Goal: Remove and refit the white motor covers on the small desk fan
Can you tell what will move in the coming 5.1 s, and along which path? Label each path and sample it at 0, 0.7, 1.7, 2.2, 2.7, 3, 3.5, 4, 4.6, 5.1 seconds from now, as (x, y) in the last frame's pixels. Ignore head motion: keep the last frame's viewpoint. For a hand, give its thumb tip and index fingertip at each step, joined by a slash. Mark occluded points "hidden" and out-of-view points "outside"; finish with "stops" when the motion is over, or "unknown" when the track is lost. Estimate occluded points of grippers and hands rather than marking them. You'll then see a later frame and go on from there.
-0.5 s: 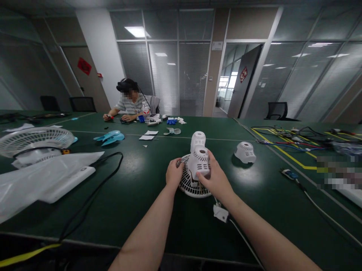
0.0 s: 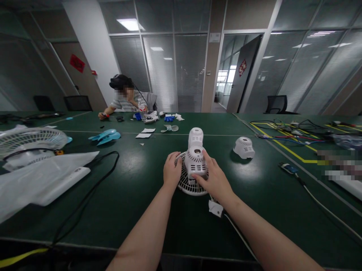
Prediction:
small white desk fan: (190, 184) (194, 186) (197, 176) (267, 183) (274, 183) (274, 183) (274, 183) (249, 183) (195, 173) (196, 172)
white motor cover: (196, 162) (196, 165) (210, 161) (289, 173) (265, 131) (245, 141) stops
left hand: (180, 158)/(182, 153) (184, 157)/(188, 155) (175, 161)/(177, 159) (180, 166)/(182, 163) (180, 166)/(182, 164) (180, 165)/(182, 163) (180, 165)/(182, 163) (180, 166)/(182, 164) (178, 160)/(179, 158) (178, 159)/(178, 157)
right hand: (196, 174)/(203, 150) (200, 178)/(203, 151) (213, 175)/(223, 149) (283, 184)/(310, 163) (261, 143)/(285, 122) (243, 144)/(258, 134) (274, 169)/(287, 150) (261, 191)/(262, 175) (204, 165)/(202, 160) (190, 139)/(203, 133)

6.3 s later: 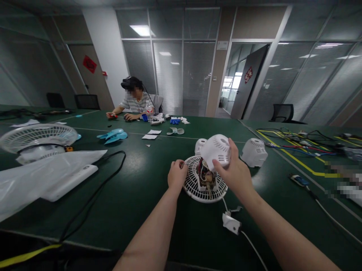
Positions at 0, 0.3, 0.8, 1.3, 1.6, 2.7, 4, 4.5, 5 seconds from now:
small white desk fan: (205, 182) (199, 187) (199, 188) (209, 194) (209, 194) (214, 188) (285, 196) (285, 196) hidden
white motor cover: (216, 151) (209, 165) (209, 168) (210, 169) (210, 170) (225, 172) (260, 143) stops
left hand: (185, 163)/(184, 163) (185, 164)/(185, 163) (186, 165)/(186, 164) (204, 171)/(201, 159) (203, 170)/(202, 162) (186, 165)/(188, 165) (189, 169)/(191, 167) stops
right hand: (215, 158)/(230, 140) (206, 174)/(218, 152) (204, 180)/(215, 156) (215, 183)/(218, 155) (215, 185)/(218, 156) (229, 188)/(239, 160) (259, 146)/(277, 136) (289, 162)/(299, 147) unknown

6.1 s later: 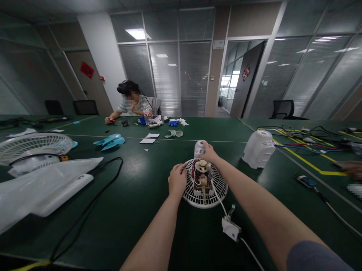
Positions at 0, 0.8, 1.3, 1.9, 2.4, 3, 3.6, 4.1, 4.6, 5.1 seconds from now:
small white desk fan: (204, 182) (203, 196) (209, 202) (209, 202) (209, 202) (209, 202) (201, 195) (200, 191) (270, 200) (281, 201)
white motor cover: (200, 148) (207, 170) (208, 171) (207, 172) (208, 174) (208, 173) (211, 176) (212, 173) (292, 188) (283, 167)
left hand: (185, 168)/(187, 164) (186, 170)/(188, 164) (204, 182)/(196, 159) (207, 185)/(197, 160) (208, 190)/(199, 161) (207, 193)/(198, 161) (184, 168)/(186, 168) (177, 169)/(179, 167) (180, 172)/(181, 169) (181, 174)/(182, 170)
right hand: (199, 156)/(203, 141) (209, 182)/(218, 155) (211, 187)/(219, 159) (215, 186)/(219, 161) (217, 189)/(218, 162) (217, 188)/(218, 161) (214, 187)/(224, 163) (216, 191)/(223, 162) (290, 204)/(314, 180) unknown

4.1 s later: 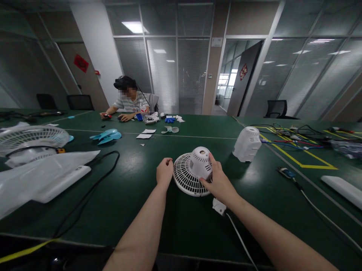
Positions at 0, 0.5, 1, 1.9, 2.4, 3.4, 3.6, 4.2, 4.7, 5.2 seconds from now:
small white desk fan: (189, 178) (250, 185) (259, 186) (275, 187) (241, 183) (195, 177) stops
white motor cover: (245, 151) (245, 151) (245, 151) (245, 151) (245, 151) (245, 151) (245, 151) (242, 148) (201, 145) (194, 143)
white motor cover: (248, 139) (248, 139) (248, 139) (248, 139) (248, 139) (248, 139) (248, 139) (244, 140) (201, 137) (194, 134)
white motor cover: (201, 163) (269, 175) (262, 157) (253, 130) (253, 130) (253, 132) (252, 131) (251, 131) (204, 128) (197, 126)
white motor cover: (243, 157) (243, 157) (243, 157) (243, 157) (243, 157) (243, 157) (243, 157) (238, 155) (200, 152) (192, 150)
left hand: (171, 160)/(173, 159) (174, 163)/(175, 161) (175, 165)/(176, 162) (174, 164)/(176, 161) (174, 164)/(176, 162) (179, 162)/(180, 158) stops
right hand: (204, 178)/(211, 153) (266, 188)/(286, 168) unknown

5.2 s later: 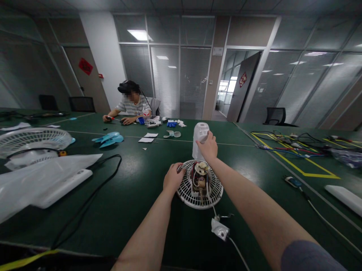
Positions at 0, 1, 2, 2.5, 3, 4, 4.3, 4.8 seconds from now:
small white desk fan: (200, 184) (198, 186) (201, 198) (201, 198) (201, 198) (201, 198) (194, 194) (207, 189)
white motor cover: (201, 132) (206, 157) (206, 173) (205, 173) (204, 175) (205, 175) (204, 175) (220, 174)
left hand: (184, 168)/(184, 164) (184, 168)/(182, 165) (203, 189)/(197, 160) (201, 190)/(196, 161) (200, 194)/(197, 162) (187, 166)/(186, 157) (181, 167)/(182, 168) (176, 169)/(178, 173)
right hand: (198, 140)/(209, 131) (204, 168)/(216, 153) (208, 189)/(215, 160) (207, 188)/(213, 161) (207, 191)/(213, 162) (208, 186)/(217, 160) (201, 190)/(215, 163) (222, 188)/(232, 161)

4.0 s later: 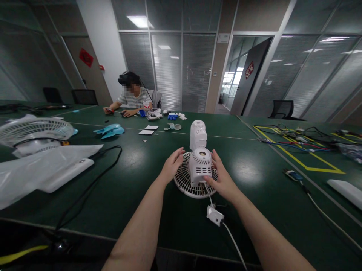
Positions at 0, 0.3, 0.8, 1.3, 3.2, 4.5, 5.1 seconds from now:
small white desk fan: (193, 187) (189, 183) (203, 179) hidden hidden (199, 170) (199, 170)
white motor cover: (198, 131) (198, 131) (198, 131) (198, 131) (198, 131) (196, 130) (211, 129)
white motor cover: (200, 165) (199, 165) (216, 164) hidden (249, 150) stops
left hand: (183, 156)/(184, 148) (178, 157)/(180, 159) (173, 160)/(175, 164) (177, 163)/(178, 166) (183, 164)/(184, 164) (183, 158)/(182, 156) (182, 159)/(181, 157)
right hand: (204, 176)/(214, 150) (196, 179)/(211, 154) (218, 178)/(229, 152) unknown

